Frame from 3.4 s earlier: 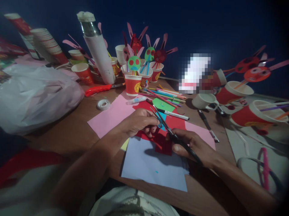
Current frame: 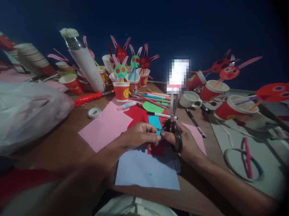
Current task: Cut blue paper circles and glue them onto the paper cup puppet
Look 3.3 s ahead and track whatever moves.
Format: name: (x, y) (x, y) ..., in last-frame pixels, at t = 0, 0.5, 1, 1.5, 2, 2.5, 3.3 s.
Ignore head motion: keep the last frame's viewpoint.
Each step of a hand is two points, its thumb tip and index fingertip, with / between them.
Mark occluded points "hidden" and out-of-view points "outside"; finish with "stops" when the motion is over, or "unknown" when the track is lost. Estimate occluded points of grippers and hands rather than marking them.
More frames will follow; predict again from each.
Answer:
black-handled scissors: (173, 121) (162, 129) (160, 133) (160, 133) (160, 134) (165, 129) (177, 131)
blue paper circle: (158, 133) (150, 126) (148, 120) (147, 120) (147, 120) (147, 122) (147, 115)
left hand: (161, 139)/(158, 139) (152, 126)/(150, 127) (148, 123)/(146, 122) (148, 123)/(146, 123) (148, 123)/(147, 123) (148, 121)/(146, 124) (148, 115)/(146, 121)
right hand: (160, 133)/(163, 126) (158, 142)/(157, 137) (158, 146)/(155, 142) (158, 146)/(156, 143) (158, 147)/(159, 144) (159, 139)/(161, 135) (185, 136)/(179, 127)

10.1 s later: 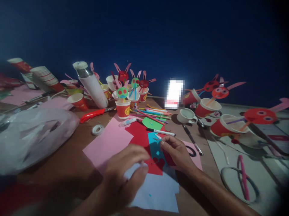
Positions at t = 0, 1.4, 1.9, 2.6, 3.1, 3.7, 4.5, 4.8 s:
blue paper circle: (160, 142) (158, 141) (153, 146) (152, 148) hidden hidden hidden (146, 145)
left hand: (145, 155)/(148, 151) (132, 129)/(134, 133) (139, 152)/(140, 152) (143, 145)/(145, 139) (141, 134)/(140, 131) (145, 145)/(146, 140) (146, 148)/(148, 143) (143, 140)/(147, 142)
right hand: (161, 142)/(162, 146) (159, 140)/(160, 145) (155, 147)/(155, 151) (155, 146)/(155, 149) (149, 141)/(144, 142) (148, 146)/(142, 142) (147, 148)/(143, 150) (149, 145)/(149, 151)

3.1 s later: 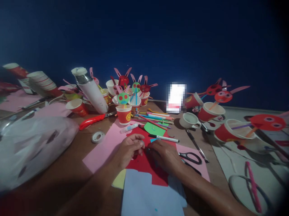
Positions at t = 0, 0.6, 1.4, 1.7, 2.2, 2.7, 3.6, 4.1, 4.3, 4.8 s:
blue paper circle: hidden hidden hidden (147, 156) (147, 150) (146, 152) (146, 154) (144, 155) (143, 155) (140, 162)
left hand: (144, 143)/(143, 139) (149, 154)/(150, 148) (151, 159)/(152, 151) (147, 148)/(150, 150) (148, 152)/(147, 156) (139, 156)/(138, 163) (146, 156)/(144, 159) (142, 157)/(145, 159) (138, 152)/(144, 152) (136, 153)/(142, 155)
right hand: (153, 149)/(148, 150) (152, 155)/(146, 152) (151, 158)/(148, 160) (153, 155)/(153, 161) (150, 151)/(152, 159) (153, 152)/(151, 154) (152, 156)/(150, 153) (149, 156)/(149, 158) (150, 155)/(150, 160) (150, 158)/(149, 159)

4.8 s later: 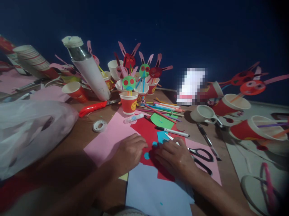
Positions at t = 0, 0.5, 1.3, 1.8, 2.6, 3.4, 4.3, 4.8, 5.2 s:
blue paper circle: (155, 145) (153, 151) (153, 155) (154, 155) stops
black pen: (209, 142) (209, 142) (209, 142) (209, 142) (209, 142) (209, 142) (207, 135) (200, 139) (164, 156)
left hand: (142, 146)/(149, 149) (146, 171)/(148, 161) (148, 167)/(151, 157) (146, 169)/(151, 163) (151, 174)/(156, 166) (145, 157)/(149, 157) (131, 133)/(134, 133) (135, 137)/(137, 136) (160, 156)/(163, 151)
right hand: (156, 152)/(155, 152) (158, 158)/(154, 153) (160, 163)/(155, 158) (161, 162)/(156, 158) (184, 149)/(181, 146) (188, 148)/(187, 149) (207, 138)/(209, 135) (201, 141)/(198, 137) (168, 158)/(166, 156)

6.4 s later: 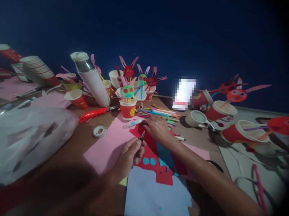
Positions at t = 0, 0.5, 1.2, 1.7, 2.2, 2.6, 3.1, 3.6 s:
black pen: (139, 147) (157, 146) (158, 149) (158, 153) (199, 132) (193, 137) (199, 145) (199, 145)
black pen cap: (145, 123) (162, 135) (159, 143) hidden hidden hidden hidden hidden
white marker with black cap: (178, 138) (178, 138) (178, 138) (178, 138) (178, 138) (178, 138) (167, 136) (161, 158)
left hand: (141, 140)/(144, 147) (152, 150)/(149, 158) (153, 154)/(149, 160) (153, 159)/(148, 165) (141, 140)/(143, 139) (142, 141)/(144, 144) (141, 141)/(142, 147) (151, 154)/(151, 149)
right hand: (145, 125)/(145, 124) (164, 133)/(165, 136) (159, 145)/(159, 146) (159, 151)/(157, 155) (208, 132)/(205, 132) (207, 140)/(210, 135) (169, 135)/(168, 136) (163, 159)/(158, 155)

